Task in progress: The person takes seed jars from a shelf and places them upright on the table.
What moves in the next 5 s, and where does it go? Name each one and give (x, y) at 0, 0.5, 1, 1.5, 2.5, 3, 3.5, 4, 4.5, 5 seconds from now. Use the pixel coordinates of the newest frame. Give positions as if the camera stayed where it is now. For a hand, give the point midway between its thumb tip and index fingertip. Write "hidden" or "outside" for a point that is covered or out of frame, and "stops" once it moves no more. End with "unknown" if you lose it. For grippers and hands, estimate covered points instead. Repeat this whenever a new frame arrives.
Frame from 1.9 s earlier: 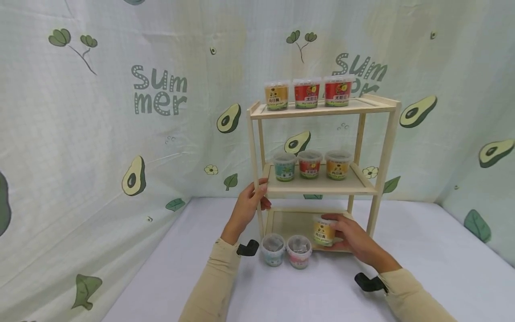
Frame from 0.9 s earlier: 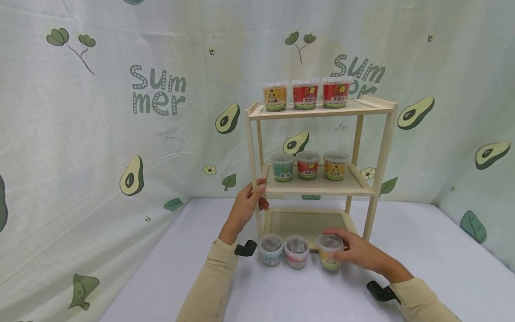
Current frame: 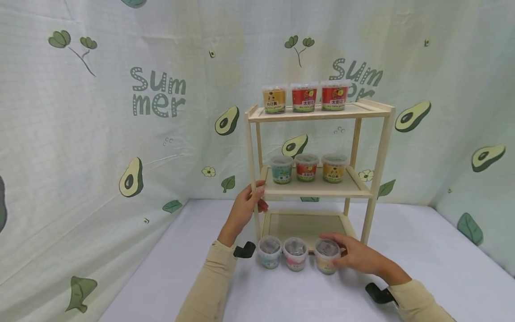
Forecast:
right hand: (328, 251) (327, 252) (330, 250) (330, 250) (337, 231) (343, 224) (354, 200) (350, 170) (342, 160) (339, 157)

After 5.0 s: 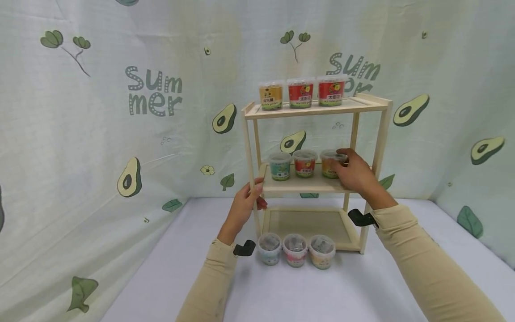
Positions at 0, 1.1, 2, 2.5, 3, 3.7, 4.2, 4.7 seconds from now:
yellow-label seed jar: (333, 164) (338, 165) (345, 170) (352, 186) (350, 200) (353, 214) (350, 230) (354, 243)
right hand: (337, 153) (344, 153) (355, 162) (363, 179) (361, 197) (365, 211) (362, 229) (365, 246)

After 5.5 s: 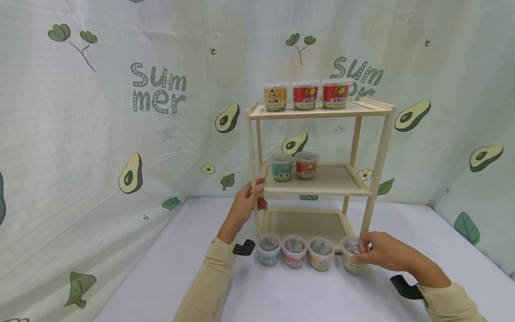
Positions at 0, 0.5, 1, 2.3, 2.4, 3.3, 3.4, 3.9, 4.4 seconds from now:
right hand: (363, 261) (361, 261) (362, 258) (359, 236) (360, 232) (355, 206) (354, 201) (341, 179) (329, 163)

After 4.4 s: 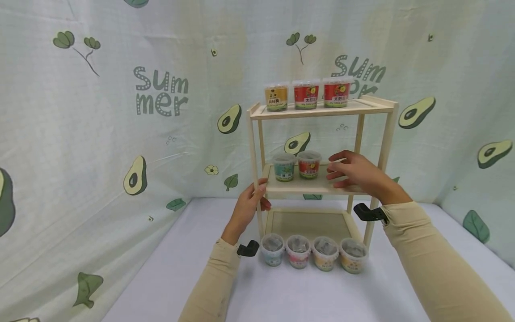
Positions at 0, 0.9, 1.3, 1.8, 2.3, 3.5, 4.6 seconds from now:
red-label seed jar: (309, 165) (309, 165) (308, 165) (308, 165) (309, 165) (315, 163) (332, 160)
right hand: (331, 162) (317, 155) (313, 158) (316, 157) (314, 159) (322, 155) (343, 155)

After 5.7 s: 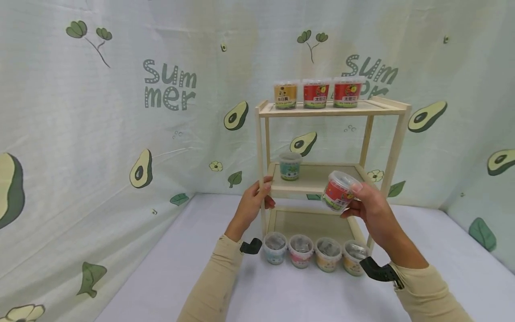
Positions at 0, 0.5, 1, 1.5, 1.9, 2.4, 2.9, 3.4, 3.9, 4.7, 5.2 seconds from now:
red-label seed jar: (340, 191) (332, 205) (320, 215) (306, 227) (290, 245) (276, 267) (275, 273) stops
right hand: (352, 189) (343, 201) (330, 211) (313, 220) (296, 236) (280, 258) (278, 268) (278, 269) (279, 268) (290, 258) (297, 243)

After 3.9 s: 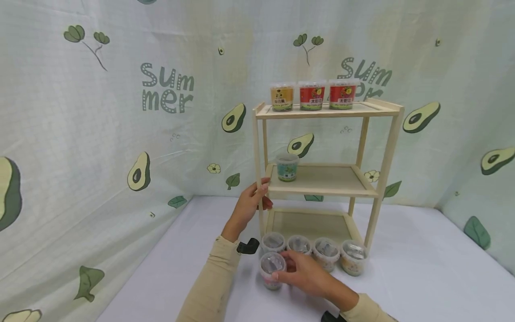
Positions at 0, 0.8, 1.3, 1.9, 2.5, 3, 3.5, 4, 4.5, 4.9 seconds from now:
right hand: (277, 269) (288, 259) (294, 244) (302, 209) (306, 170) (295, 160) stops

